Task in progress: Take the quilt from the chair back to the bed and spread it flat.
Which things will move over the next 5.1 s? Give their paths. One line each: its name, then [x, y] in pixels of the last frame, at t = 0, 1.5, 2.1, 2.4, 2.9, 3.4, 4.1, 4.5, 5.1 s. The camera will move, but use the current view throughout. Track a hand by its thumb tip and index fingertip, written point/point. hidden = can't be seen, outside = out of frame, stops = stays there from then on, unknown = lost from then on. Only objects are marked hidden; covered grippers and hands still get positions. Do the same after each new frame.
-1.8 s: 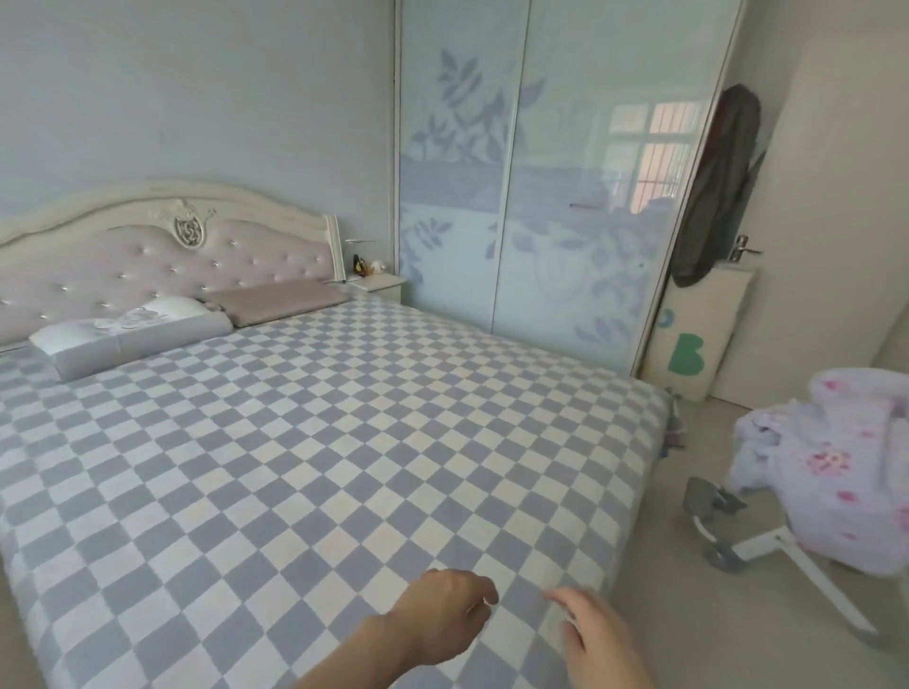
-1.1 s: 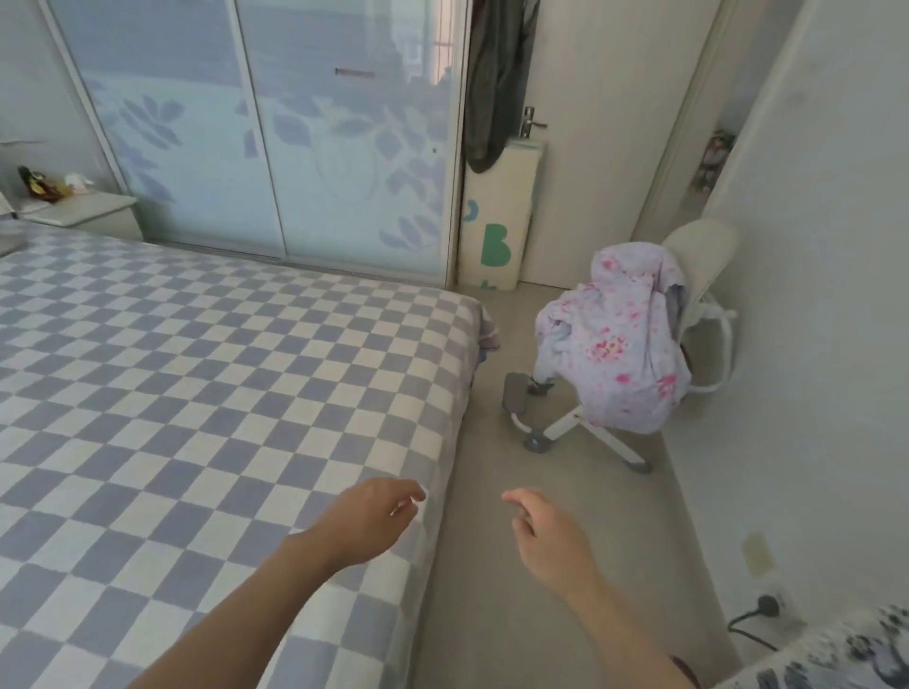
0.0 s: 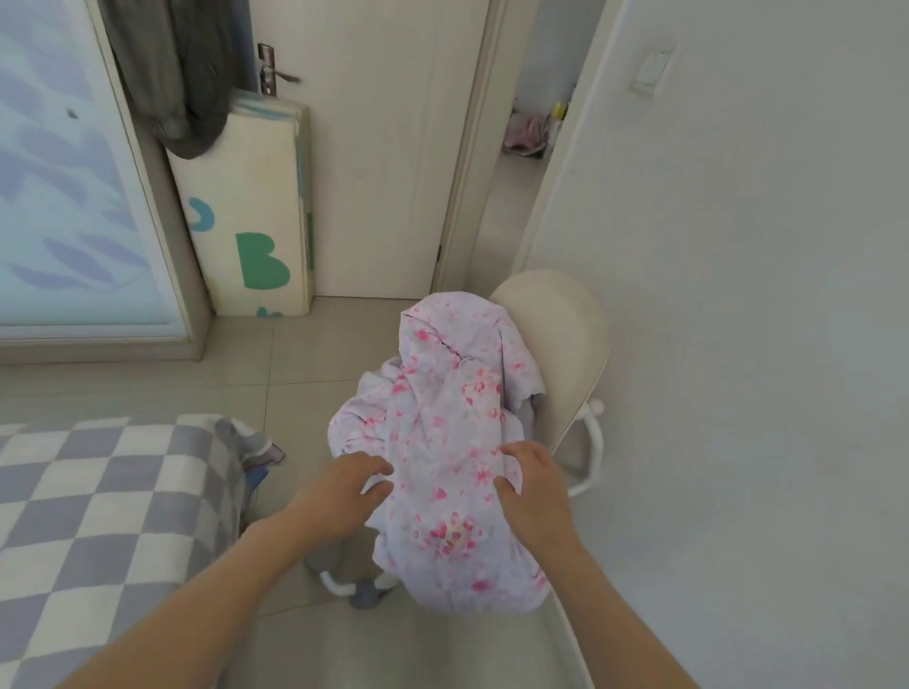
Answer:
lavender quilt with pink flowers: [443, 448] [370, 393] hidden hidden hidden hidden hidden hidden hidden
left hand: [392, 476]/[395, 461] [343, 365]/[315, 363] unknown
right hand: [496, 472]/[498, 445] [377, 337]/[383, 298] unknown

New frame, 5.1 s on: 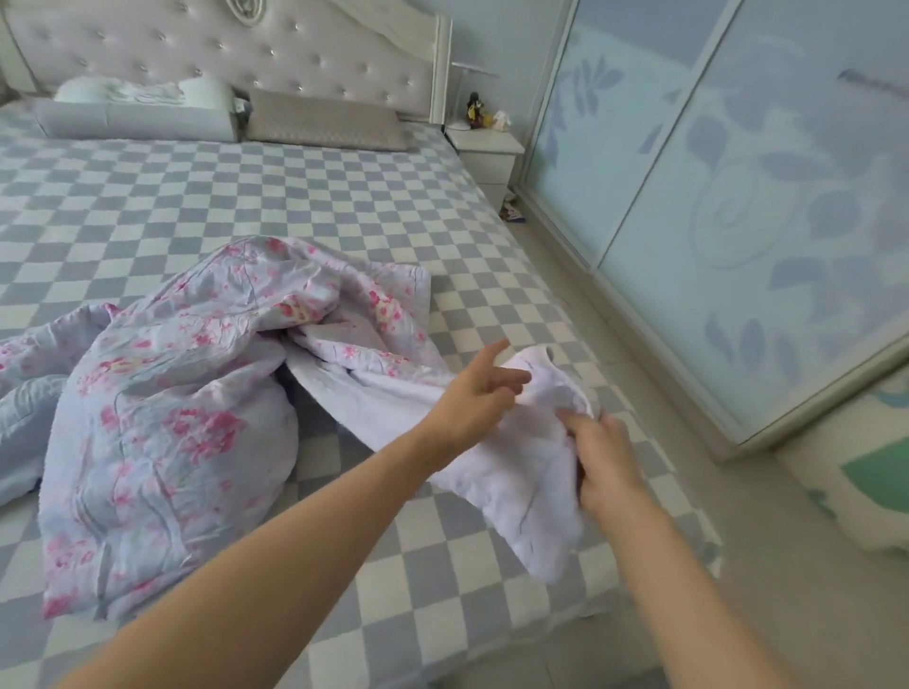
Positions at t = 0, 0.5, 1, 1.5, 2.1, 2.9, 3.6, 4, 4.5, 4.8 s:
lavender quilt with pink flowers: [249, 376] [289, 367] [366, 396] [498, 384] [708, 434] [572, 333] [288, 424] [288, 424] [301, 417] [363, 337]
left hand: [504, 399]/[513, 343] [422, 386]/[431, 367] [617, 493]/[603, 485] [665, 383]/[628, 356] [743, 357]/[739, 346] [677, 318]/[667, 316] [578, 264]/[562, 267] [490, 256]/[478, 259] [431, 276]/[416, 275] [486, 191]/[485, 192]
right hand: [547, 417]/[540, 406] [653, 338]/[651, 318] [673, 457]/[662, 444] [728, 434]/[701, 420] [809, 432]/[816, 426] [767, 311]/[743, 301] [604, 226]/[593, 225] [533, 220]/[521, 223] [493, 243]/[485, 244] [473, 210]/[465, 209]

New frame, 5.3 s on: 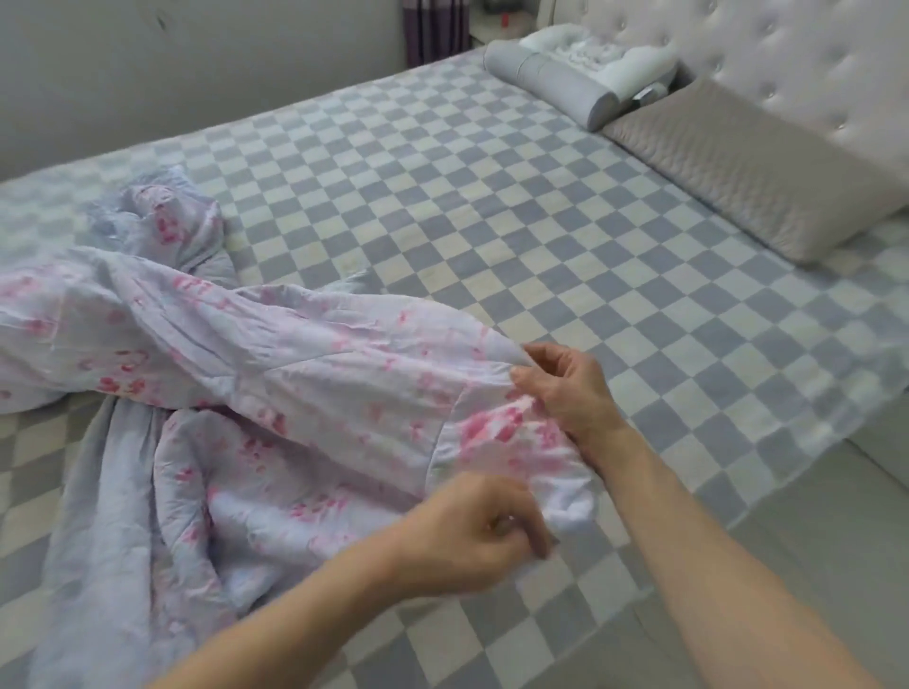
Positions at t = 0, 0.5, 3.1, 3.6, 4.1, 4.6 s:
lavender quilt with pink flowers: [241, 398] [226, 438] [360, 508] [442, 466] [546, 373] [629, 322]
left hand: [524, 520]/[553, 543] [511, 495]/[506, 479] [554, 417]/[578, 422] [489, 287]/[482, 291] [772, 99]/[762, 106] outside
right hand: [508, 375]/[499, 361] [588, 662]/[589, 667] [598, 446]/[563, 371] [804, 391]/[785, 364] outside outside

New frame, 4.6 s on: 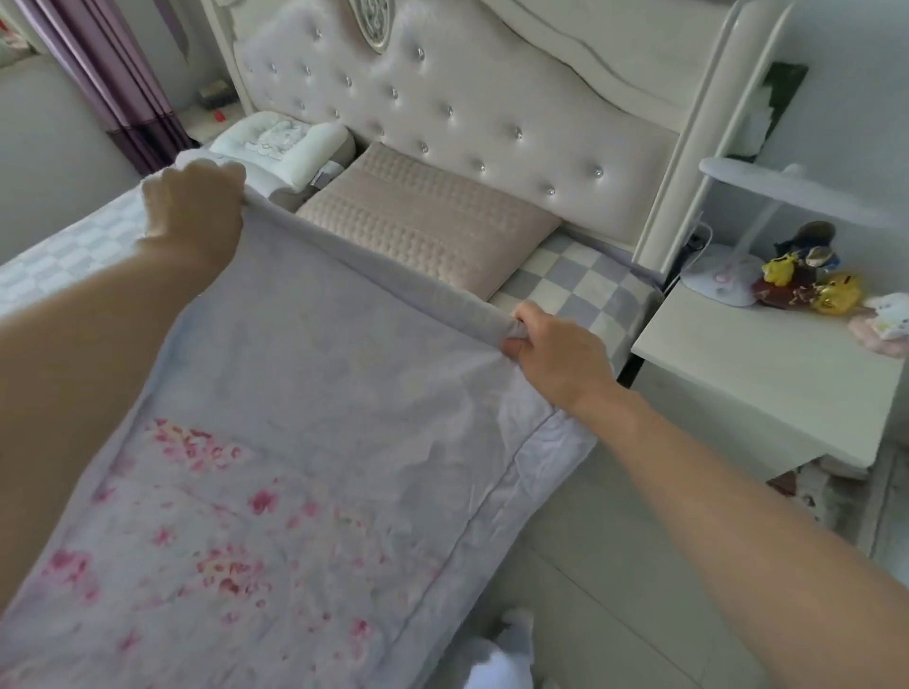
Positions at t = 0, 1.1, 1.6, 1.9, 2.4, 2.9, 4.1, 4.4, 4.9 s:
lavender quilt with pink flowers: [270, 476] [447, 360] [162, 536] [162, 536] [162, 536] [162, 536] outside outside outside
left hand: [204, 195]/[215, 191] [469, 256]/[461, 224] [376, 401]/[345, 370] outside outside unknown
right hand: [502, 332]/[519, 334] [581, 269]/[571, 270] [490, 337]/[471, 337] [389, 514]/[367, 509] outside outside outside unknown

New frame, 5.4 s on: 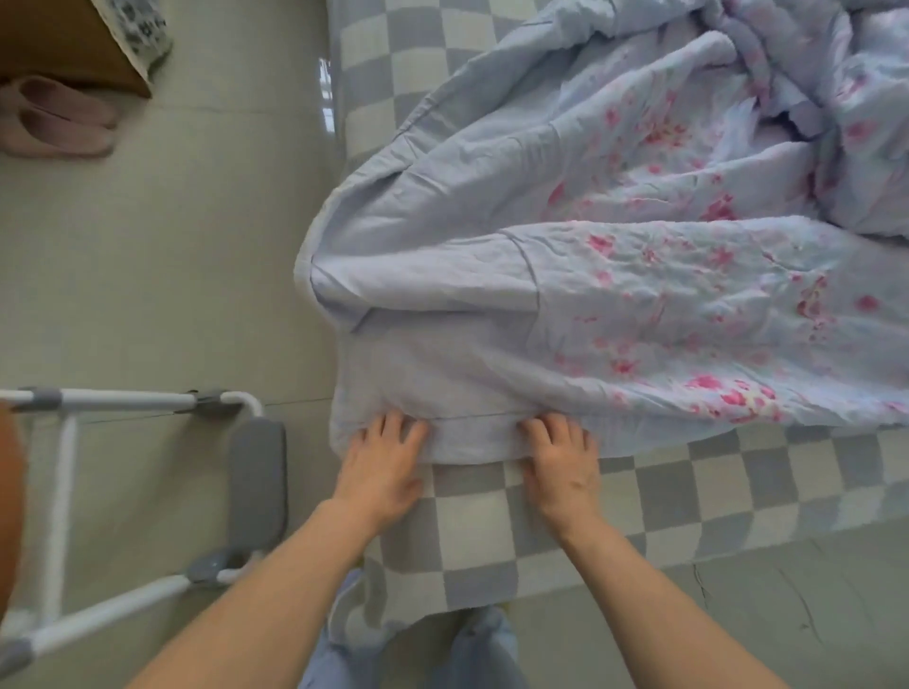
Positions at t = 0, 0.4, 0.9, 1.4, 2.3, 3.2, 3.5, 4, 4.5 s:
lavender quilt with pink flowers: [653, 227] [681, 287] [737, 376] outside [861, 319] outside outside outside outside
left hand: [400, 515]/[414, 444] [411, 540]/[426, 500] outside/[420, 673] [633, 648]/[676, 628] [857, 487]/[852, 448] outside outside outside outside
right hand: [534, 474]/[528, 437] [566, 498]/[547, 494] [602, 654]/[577, 630] [884, 688]/[855, 649] outside/[908, 450] outside outside outside outside

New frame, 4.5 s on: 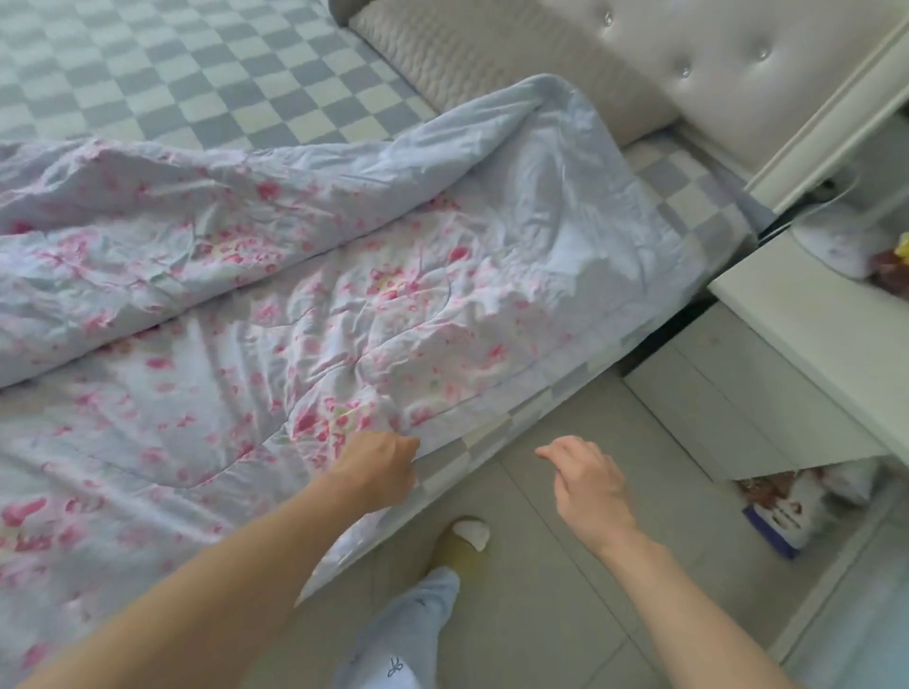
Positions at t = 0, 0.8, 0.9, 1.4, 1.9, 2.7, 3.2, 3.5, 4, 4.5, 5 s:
lavender quilt with pink flowers: [241, 334] [444, 256] [473, 226] [531, 253] [590, 230] [108, 365] stops
left hand: [402, 453]/[397, 465] [571, 356]/[561, 366] [596, 280]/[589, 292] [560, 132]/[573, 111] [616, 109]/[624, 99] [427, 230]/[429, 184] outside unknown
right hand: [568, 498]/[538, 470] [666, 295]/[645, 287] [674, 276]/[653, 269] [672, 244]/[658, 208] [731, 233]/[712, 199] [659, 230]/[616, 173] [401, 425]/[243, 419] [8, 648]/outside unknown

